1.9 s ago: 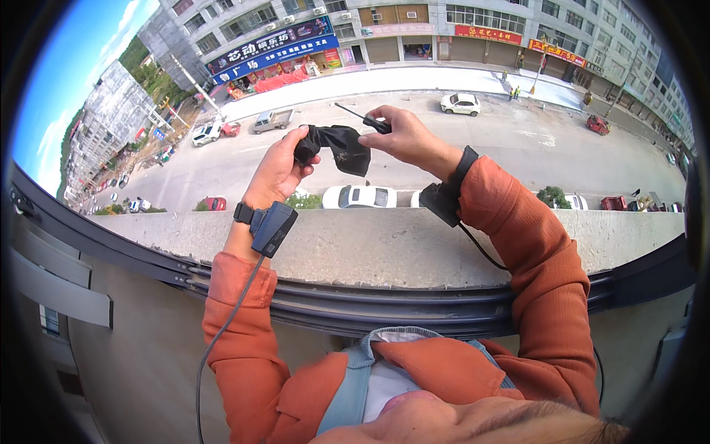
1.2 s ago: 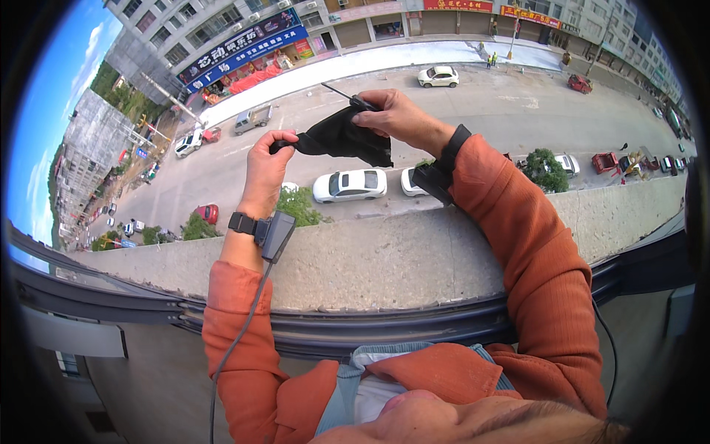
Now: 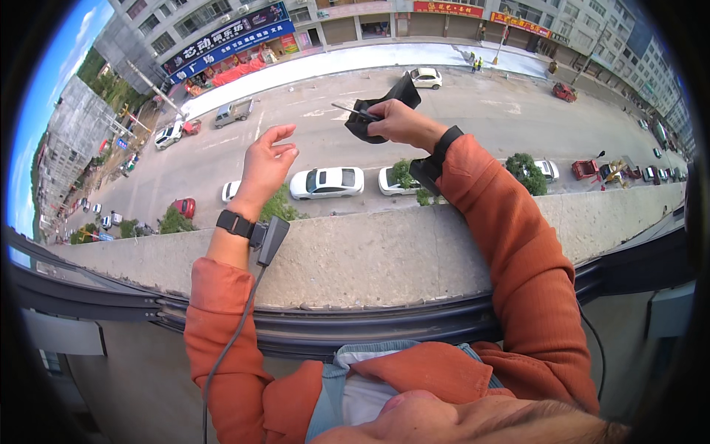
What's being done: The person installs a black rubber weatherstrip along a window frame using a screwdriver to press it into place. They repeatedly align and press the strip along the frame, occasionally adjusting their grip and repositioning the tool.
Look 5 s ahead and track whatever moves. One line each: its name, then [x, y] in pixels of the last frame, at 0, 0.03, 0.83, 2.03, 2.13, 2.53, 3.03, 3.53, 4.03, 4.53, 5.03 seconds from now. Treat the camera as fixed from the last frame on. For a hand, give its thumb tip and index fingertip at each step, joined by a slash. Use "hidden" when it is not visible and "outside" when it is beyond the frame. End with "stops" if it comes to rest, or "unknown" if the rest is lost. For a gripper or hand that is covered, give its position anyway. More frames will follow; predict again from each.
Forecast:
black cloth: [388, 102] [390, 101] [342, 146] [504, 364] [508, 365] [554, 327] [544, 342] [563, 328] [578, 279] [580, 278] [576, 286]
black-handled screwdriver: [361, 113] [372, 132] [342, 86] [540, 376] [545, 373] [576, 339] [579, 366] [602, 322] [603, 281] [604, 296] [607, 299]
left hand: [293, 149]/[292, 128] [293, 149]/[292, 127] [326, 165]/[312, 110] [480, 355]/[502, 328] [490, 371]/[511, 332] [519, 328]/[541, 320] [518, 355]/[567, 308] [525, 329]/[537, 321] [562, 289]/[565, 280] [560, 285]/[574, 258] [559, 299]/[579, 272]
right hand: [366, 133]/[362, 132] [370, 136]/[368, 134] [352, 107]/[348, 105] [534, 385]/[540, 374] [537, 384]/[542, 375] [566, 353]/[572, 339] [565, 372]/[572, 362] [586, 327]/[587, 321] [593, 289]/[603, 268] [601, 308]/[610, 290] [591, 278]/[592, 274]

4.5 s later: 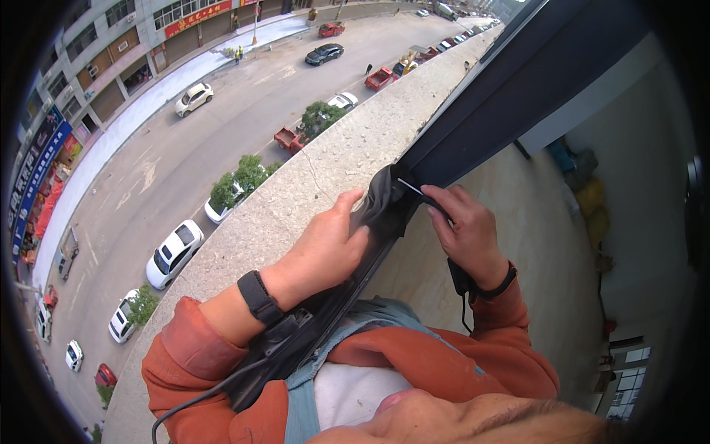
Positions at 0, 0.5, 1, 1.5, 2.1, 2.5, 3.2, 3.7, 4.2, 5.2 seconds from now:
black cloth: [380, 204] [383, 214] [389, 205] [388, 205] [386, 206] [378, 218] [379, 210] [364, 223] [312, 252] [360, 204]
black-handled screwdriver: [426, 198] [431, 199] [437, 201] [411, 182] [412, 185] hidden hidden [387, 183] [391, 181] [382, 179]
left hand: [361, 229]/[359, 191] [371, 242]/[373, 202] [367, 241]/[373, 210] [367, 242]/[373, 210] [367, 243]/[374, 209] [365, 241]/[372, 205] [345, 240]/[360, 217] [328, 247]/[345, 233] [281, 253]/[308, 247] [313, 241]/[354, 210]
right hand: [433, 209]/[429, 188] [400, 190]/[397, 186] [448, 210]/[451, 207] [425, 196]/[421, 192] [423, 200]/[425, 197] [397, 191]/[394, 186] [410, 179]/[411, 177] [396, 191]/[397, 183] [403, 194]/[387, 179] [399, 189]/[394, 179]

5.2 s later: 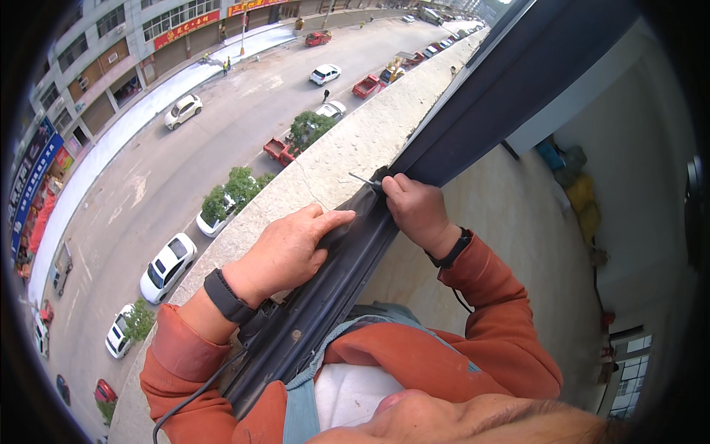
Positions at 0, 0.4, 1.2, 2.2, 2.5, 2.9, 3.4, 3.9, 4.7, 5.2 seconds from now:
black cloth: [355, 211] [352, 205] [349, 212] [355, 209] [357, 214] [359, 210] [361, 213] [358, 218] [322, 277] [294, 313]
black-handled screwdriver: [375, 185] [395, 179] hidden [388, 173] [390, 172] [391, 171] [389, 175] hidden hidden [332, 255]
left hand: [311, 248]/[349, 216] [315, 243]/[343, 216] [322, 237]/[345, 200] [322, 239]/[344, 200] [320, 243]/[345, 211] [324, 243]/[346, 213] [325, 243]/[346, 211] [326, 249]/[349, 218] [277, 318]/[304, 288] [249, 366]/[274, 333]
right hand: [392, 195]/[387, 185] [403, 193]/[400, 177] [390, 188]/[390, 186] [410, 178]/[409, 179] [397, 181]/[399, 183] [412, 175]/[412, 177] [405, 179]/[406, 182] [392, 182]/[393, 185] [372, 224]/[371, 225] [344, 253]/[353, 241]

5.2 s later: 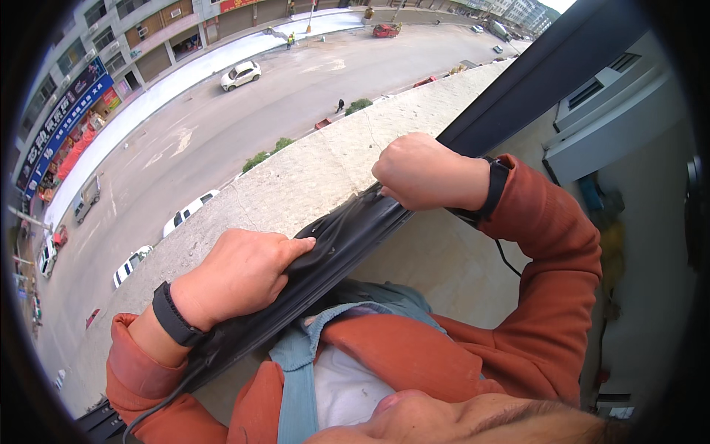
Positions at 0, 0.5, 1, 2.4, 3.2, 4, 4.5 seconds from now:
black cloth: [333, 232] [295, 262] [252, 295] [161, 367] [128, 394] [113, 396] [96, 396]
black-handled screwdriver: [380, 190] [355, 199] [304, 240] [184, 336] [137, 377] hidden hidden
left hand: [272, 274]/[307, 246] [237, 311]/[267, 279] [213, 358]/[224, 317] [164, 397]/[142, 374] [138, 413]/[118, 400] [126, 404]/[115, 401] [106, 408]/[99, 402]
right hand: [391, 190]/[402, 182] [360, 208]/[370, 197] [311, 249]/[320, 235] [193, 339]/[197, 324] [148, 372]/[149, 367] [125, 390]/[126, 387] [107, 395]/[106, 383]

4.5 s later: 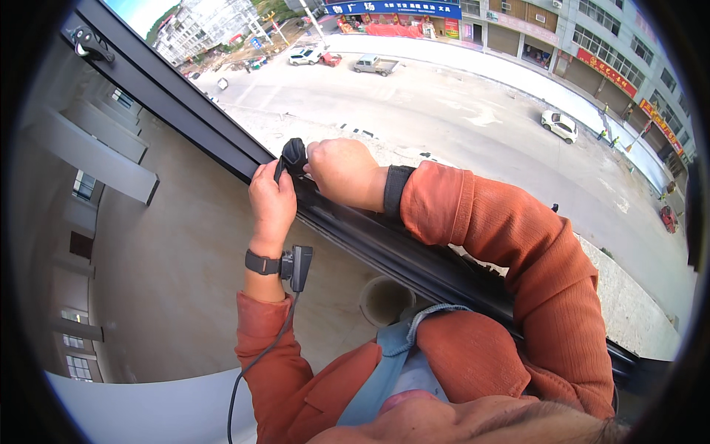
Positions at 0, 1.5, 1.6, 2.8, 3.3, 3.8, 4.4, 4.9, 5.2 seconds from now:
black cloth: [292, 158] [362, 77] [359, 81] [305, 196] [304, 176] [304, 174] [306, 182] [297, 141] [323, 102]
black-handled screwdriver: hidden [425, 102] [419, 109] [337, 184] hidden hidden hidden [309, 124] [353, 92]
left hand: [283, 170]/[282, 160] [299, 25]/[324, 14] [292, 29]/[317, 17] [254, 193]/[261, 180] [303, 189]/[295, 188] [300, 187]/[297, 188] [303, 179]/[305, 180] [289, 121]/[297, 110] [292, 93]/[304, 64]
right hand: [308, 173]/[321, 169] [422, 122]/[417, 113] [413, 131]/[407, 121] [351, 203]/[348, 202] [316, 190]/[319, 191] [316, 200]/[318, 204] [321, 184]/[323, 181] [310, 136]/[326, 127] [351, 100]/[366, 95]

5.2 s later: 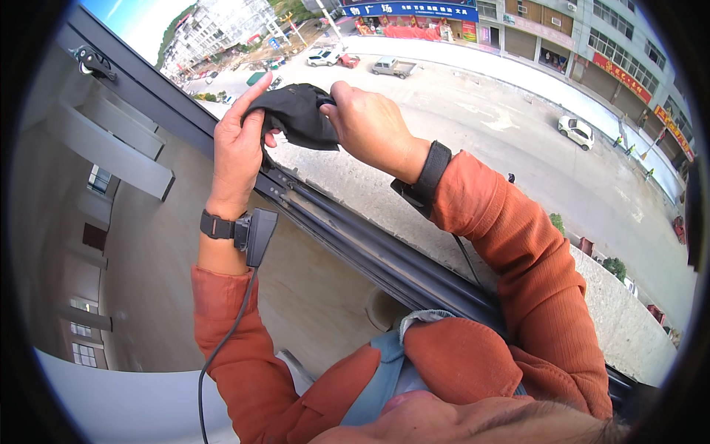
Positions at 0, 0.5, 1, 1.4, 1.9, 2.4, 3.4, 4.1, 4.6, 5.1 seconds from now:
black cloth: [294, 113] [291, 99] [268, 170] [291, 196] [332, 221] [236, 207] [60, 180] [59, 161] [60, 152] [67, 144]
black-handled screwdriver: [326, 101] [340, 85] [327, 167] [354, 177] [365, 199] [248, 192] hidden hidden [61, 147] hidden
left hand: [261, 106]/[274, 76] [247, 107]/[262, 90] [208, 168]/[223, 137] [254, 192]/[264, 164] [317, 246]/[321, 226] [256, 242]/[243, 216] [58, 196]/[56, 179] [55, 171]/[55, 162] [59, 160]/[60, 154] [67, 149]/[67, 145]
right hand: [323, 109]/[340, 104] [336, 98]/[353, 96] [336, 179]/[343, 166] [367, 183]/[378, 176] [373, 203]/[382, 194] [259, 199]/[263, 194] [65, 170]/[67, 168] [62, 158]/[64, 158] [61, 146]/[62, 146] [69, 144]/[71, 144]

